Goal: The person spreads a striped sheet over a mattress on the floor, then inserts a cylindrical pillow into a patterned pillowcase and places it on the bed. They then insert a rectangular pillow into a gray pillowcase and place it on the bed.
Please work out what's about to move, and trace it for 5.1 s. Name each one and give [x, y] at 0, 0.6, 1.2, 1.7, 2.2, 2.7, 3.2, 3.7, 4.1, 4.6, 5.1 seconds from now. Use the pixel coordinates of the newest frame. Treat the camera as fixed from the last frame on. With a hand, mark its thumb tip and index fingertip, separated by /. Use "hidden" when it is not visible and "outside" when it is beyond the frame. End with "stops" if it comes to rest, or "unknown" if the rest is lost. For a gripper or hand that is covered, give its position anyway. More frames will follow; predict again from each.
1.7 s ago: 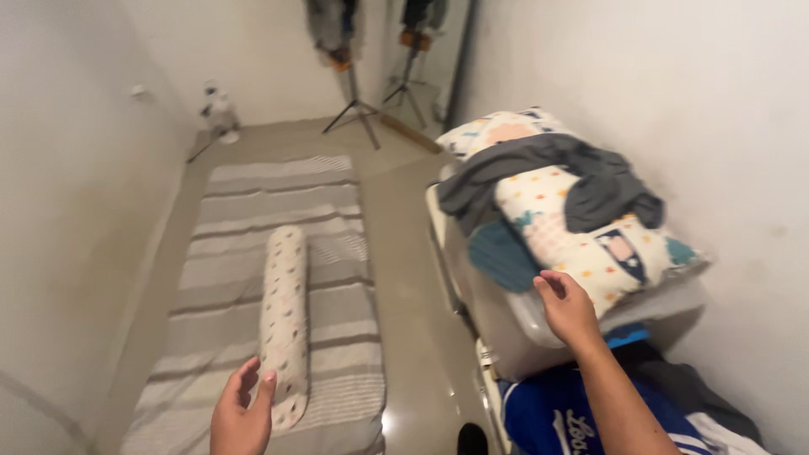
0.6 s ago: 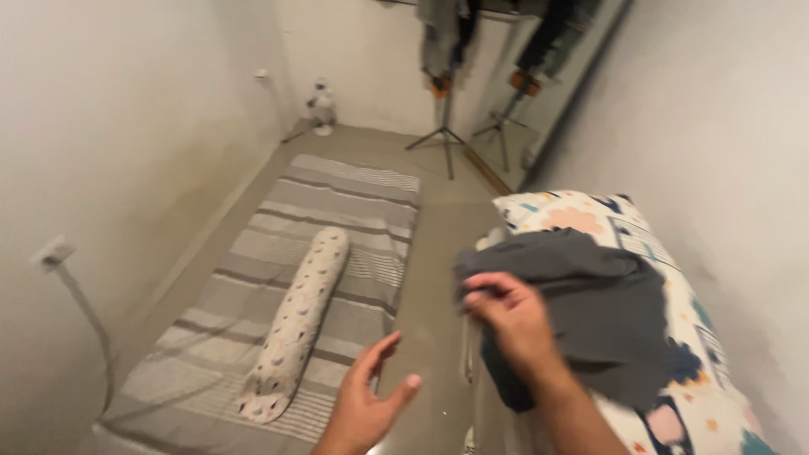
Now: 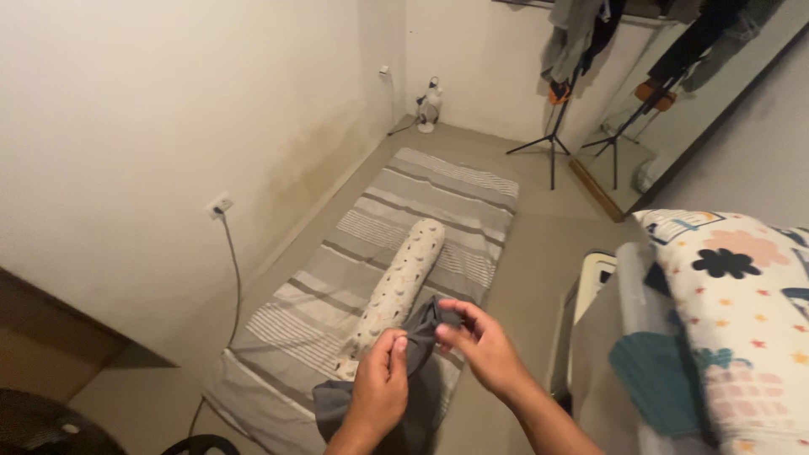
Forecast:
gray pillowcase: [411, 379] [380, 367] [356, 256] [389, 383] [356, 383] [350, 374] [351, 348] [324, 352] [327, 352] [359, 380] [336, 341]
left hand: [403, 338]/[407, 340] [324, 386]/[320, 369] [222, 287]/[210, 281] [291, 387]/[297, 382] [341, 346]/[341, 346] [274, 364]/[262, 355] [267, 298]/[269, 300] [327, 291]/[319, 285] [305, 277]/[304, 273] [350, 281]/[344, 273] [277, 315]/[283, 295]
right hand: [440, 333]/[437, 309] [423, 296]/[432, 293] [501, 230]/[502, 221] [456, 334]/[461, 331] [377, 353]/[375, 355] [398, 358]/[405, 363] [466, 338]/[474, 339] [360, 373]/[365, 323] [340, 352]/[344, 338] [370, 321]/[368, 311] [376, 347]/[378, 321]

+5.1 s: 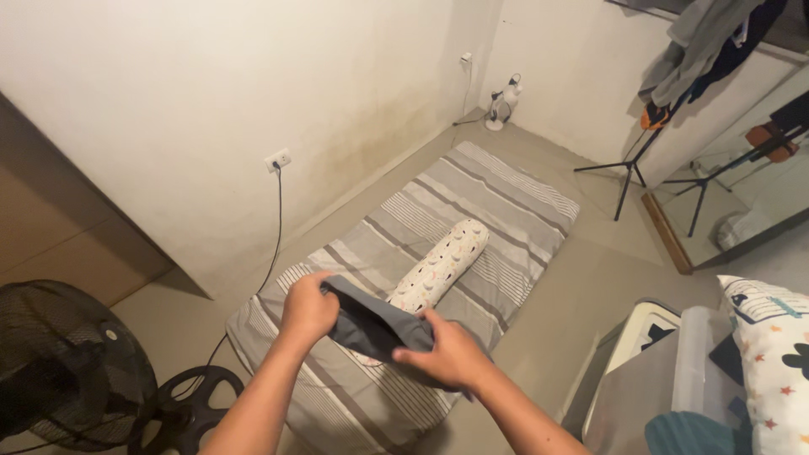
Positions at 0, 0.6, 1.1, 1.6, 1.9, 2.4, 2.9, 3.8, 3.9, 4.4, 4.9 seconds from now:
gray pillowcase: [375, 329] [411, 278] [427, 344] [450, 301] [476, 268] [343, 307] [296, 346] [397, 397] [406, 399] [487, 396] [514, 378]
rectangular pillow with colorful print: [775, 360] [775, 360] [775, 360] [775, 360] [775, 360] [775, 360] [775, 360] [775, 360] [775, 360] [775, 360] outside
left hand: [330, 291]/[338, 272] [270, 236]/[276, 203] [330, 337]/[340, 327] [367, 230]/[375, 228] [367, 281]/[379, 257] [243, 280]/[256, 268] [216, 353]/[233, 343] [401, 310]/[397, 324] [424, 310]/[410, 320] [510, 316]/[483, 337] [530, 296]/[503, 313]
right hand: [415, 345]/[422, 321] [559, 208]/[544, 187] [538, 356]/[535, 348] [595, 263]/[593, 248] [525, 322]/[530, 316] [451, 237]/[438, 209] [390, 316]/[375, 312] [523, 384]/[530, 370] [546, 388]/[561, 376] [781, 435]/outside [766, 444]/outside

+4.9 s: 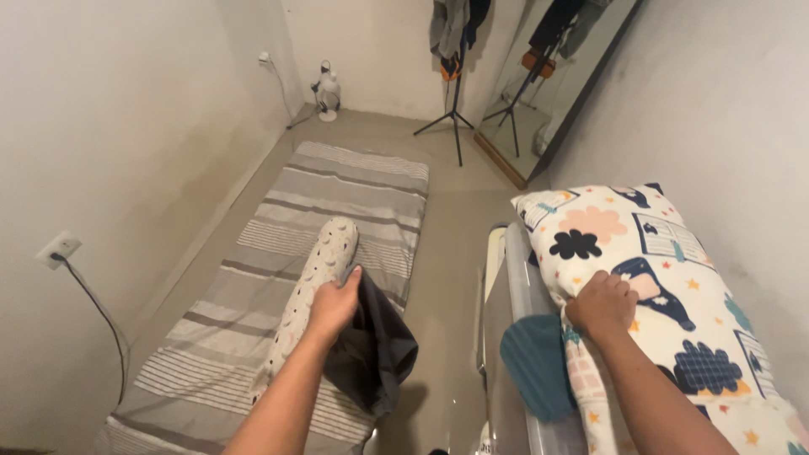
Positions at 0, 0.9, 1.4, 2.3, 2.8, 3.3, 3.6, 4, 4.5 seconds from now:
gray pillowcase: [373, 348] [318, 340] [204, 422] outside [158, 448] outside outside outside outside
rectangular pillow with colorful print: [657, 310] [471, 260] [206, 369] [86, 382] [156, 297] [155, 305] [136, 322] [139, 332] [147, 353]
left hand: [357, 268]/[347, 293] [292, 249]/[306, 270] [115, 322]/[159, 321] [94, 335]/[104, 339] outside outside outside outside outside
right hand: [575, 296]/[603, 280] [467, 203]/[480, 187] [232, 324]/[222, 312] [131, 359]/[110, 307] [154, 264]/[137, 254] [206, 272]/[182, 263] [210, 287]/[190, 279] [185, 314]/[171, 299] [163, 342]/[104, 336]

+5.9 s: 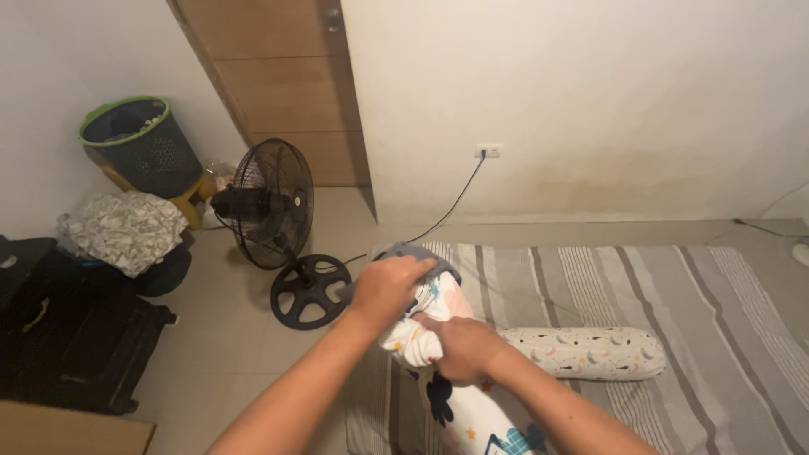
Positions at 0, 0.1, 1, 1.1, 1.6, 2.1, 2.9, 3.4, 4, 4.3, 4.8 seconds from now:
gray pillowcase: [411, 255] [394, 261] [454, 257] [452, 255] [440, 277] [432, 269] [360, 218] [367, 246] [431, 225] [434, 232] [440, 217]
rectangular pillow with colorful print: [455, 379] [452, 386] [479, 368] [476, 369] [482, 383] [450, 366] [401, 330] [419, 360] [440, 341] [448, 338] [441, 340]
left hand: [416, 282]/[432, 267] [439, 289]/[452, 276] [431, 287]/[421, 252] [424, 269]/[428, 241] [463, 347]/[465, 336] [406, 282]/[406, 255] [438, 269]/[435, 240] [437, 275]/[437, 260] [408, 276]/[413, 253] [469, 327]/[427, 269] [408, 290]/[401, 253]
right hand: [437, 362]/[418, 321] [429, 364]/[418, 332] [478, 340]/[464, 293] [469, 342]/[457, 295] [465, 348]/[464, 323] [451, 353]/[445, 323] [408, 291]/[424, 269] [407, 284]/[412, 273] [427, 256]/[443, 227] [448, 235]/[458, 215] [438, 241]/[447, 212]

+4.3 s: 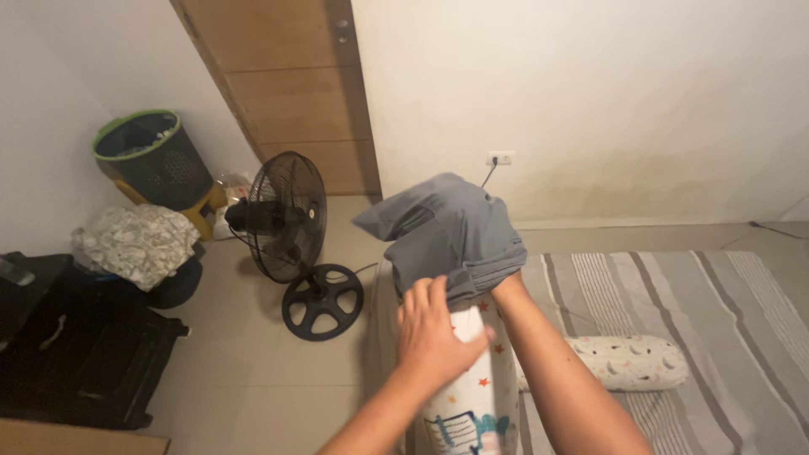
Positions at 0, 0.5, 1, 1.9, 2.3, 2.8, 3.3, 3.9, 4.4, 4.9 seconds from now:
gray pillowcase: [449, 236] [455, 222] [464, 184] [399, 218] [404, 251] [446, 271] [425, 284] [419, 286] [440, 340] [462, 343]
rectangular pillow with colorful print: [465, 341] [458, 343] [423, 321] [406, 347] [399, 363] [418, 380] [416, 393] [418, 390] [430, 418] [435, 422]
left hand: [488, 328]/[444, 271] [425, 294]/[417, 258] [403, 248]/[406, 217] [311, 285]/[306, 269] [301, 312]/[289, 313] [428, 309]/[425, 303] [448, 356]/[444, 345] [407, 353]/[408, 327] [406, 381]/[408, 363] [405, 390]/[408, 368]
right hand: [462, 240]/[471, 220] [454, 245]/[462, 216] [508, 237]/[519, 241] [493, 277]/[480, 279] [480, 316]/[473, 317] [461, 334]/[462, 339] [466, 340]/[473, 343] [468, 327]/[461, 311] [463, 376]/[461, 374] [450, 389]/[462, 381]

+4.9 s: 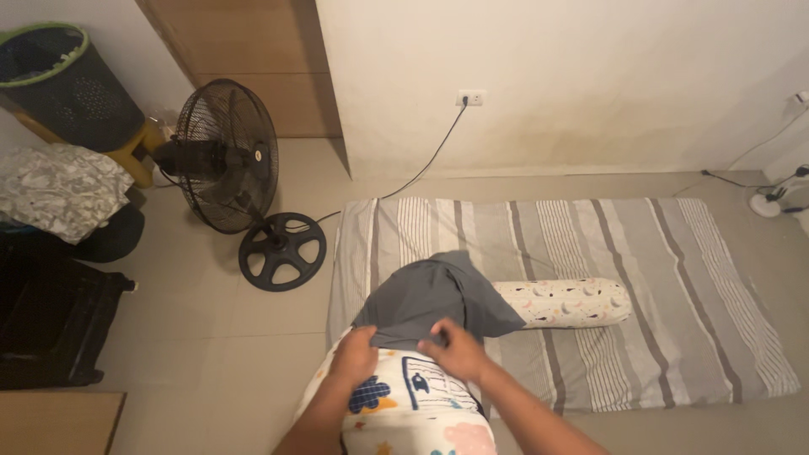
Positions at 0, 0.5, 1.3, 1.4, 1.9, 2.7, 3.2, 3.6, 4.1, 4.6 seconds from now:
gray pillowcase: [427, 301] [417, 307] [387, 295] [377, 294] [351, 301] [356, 297] [347, 319] [362, 309] [341, 283] [337, 315]
rectangular pillow with colorful print: [398, 379] [391, 385] [385, 380] [379, 382] [377, 386] [375, 378] [372, 393] [417, 375] [415, 355] [409, 380]
left hand: [369, 347]/[371, 326] [380, 344]/[379, 335] [318, 338]/[314, 312] [309, 333]/[304, 317] [319, 334]/[323, 312] [311, 344]/[316, 330] [307, 387]/[298, 378] [356, 360]/[356, 347] [377, 332]/[365, 327] [402, 333]/[392, 322]
right hand: [414, 349]/[426, 340] [404, 386]/[424, 351] [430, 367]/[410, 355] [446, 364]/[426, 350] [427, 348]/[422, 336] [389, 338]/[380, 327] [396, 353]/[387, 346] [450, 324]/[442, 318] [449, 307]/[444, 316] [416, 374]/[447, 347]

